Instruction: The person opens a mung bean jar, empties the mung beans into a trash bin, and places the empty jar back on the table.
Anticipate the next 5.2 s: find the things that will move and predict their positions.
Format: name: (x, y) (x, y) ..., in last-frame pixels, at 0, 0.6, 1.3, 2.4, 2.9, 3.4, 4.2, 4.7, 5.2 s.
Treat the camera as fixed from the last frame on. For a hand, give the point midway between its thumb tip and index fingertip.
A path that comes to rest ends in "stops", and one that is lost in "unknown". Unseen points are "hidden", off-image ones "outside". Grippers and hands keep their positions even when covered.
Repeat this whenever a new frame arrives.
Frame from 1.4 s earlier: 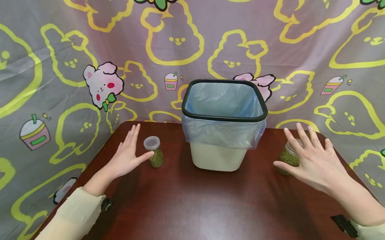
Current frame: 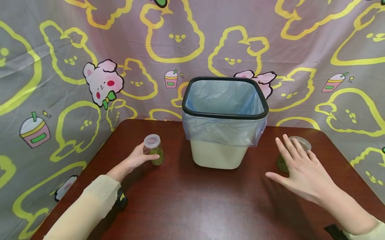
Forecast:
slim clear jar of mung beans: (155, 151) (153, 151) (154, 154) (176, 161) (186, 163) (189, 162) stops
round translucent jar lid: (152, 140) (150, 139) (157, 139) (187, 153) (200, 155) (206, 156) (208, 152) stops
left hand: (156, 148) (154, 148) (158, 149) (178, 165) (188, 167) (193, 167) (193, 163) (193, 165) (193, 167)
right hand: (272, 156) (268, 162) (257, 163) (224, 159) (213, 154) (206, 149) (204, 151) (204, 153) (205, 155)

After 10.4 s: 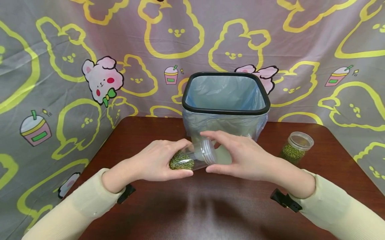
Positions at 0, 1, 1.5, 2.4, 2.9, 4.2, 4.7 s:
round translucent jar lid: (209, 151) (207, 151) (208, 150) (209, 150) (207, 152) (209, 147) (233, 140)
right hand: (203, 151) (204, 150) (203, 149) (204, 151) (203, 154) (206, 149) (231, 143)

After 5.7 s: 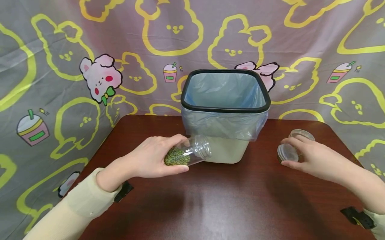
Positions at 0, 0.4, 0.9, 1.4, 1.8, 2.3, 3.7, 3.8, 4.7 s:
slim clear jar of mung beans: (188, 151) (186, 151) (186, 151) (185, 151) (183, 150) (179, 144) (164, 115) (166, 110) (180, 79)
round translucent jar lid: (288, 153) (277, 166) (272, 171) stops
left hand: (187, 158) (186, 158) (184, 158) (184, 158) (183, 157) (178, 150) (164, 121) (165, 116) (179, 87)
right hand: (281, 155) (272, 170) (272, 175) (271, 177) (269, 173) (278, 124) (240, 95) stops

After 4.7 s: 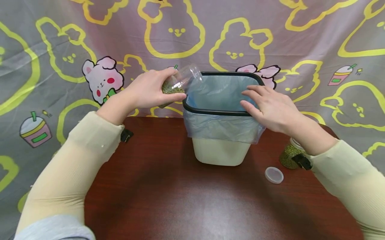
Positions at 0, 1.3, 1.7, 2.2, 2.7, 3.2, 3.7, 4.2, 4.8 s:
slim clear jar of mung beans: (182, 81) (202, 69) (202, 75) (199, 72) stops
left hand: (181, 89) (198, 73) (196, 77) (196, 74) stops
right hand: (242, 99) (242, 98) (242, 98) (243, 98) (242, 98) (247, 96) (249, 96) unknown

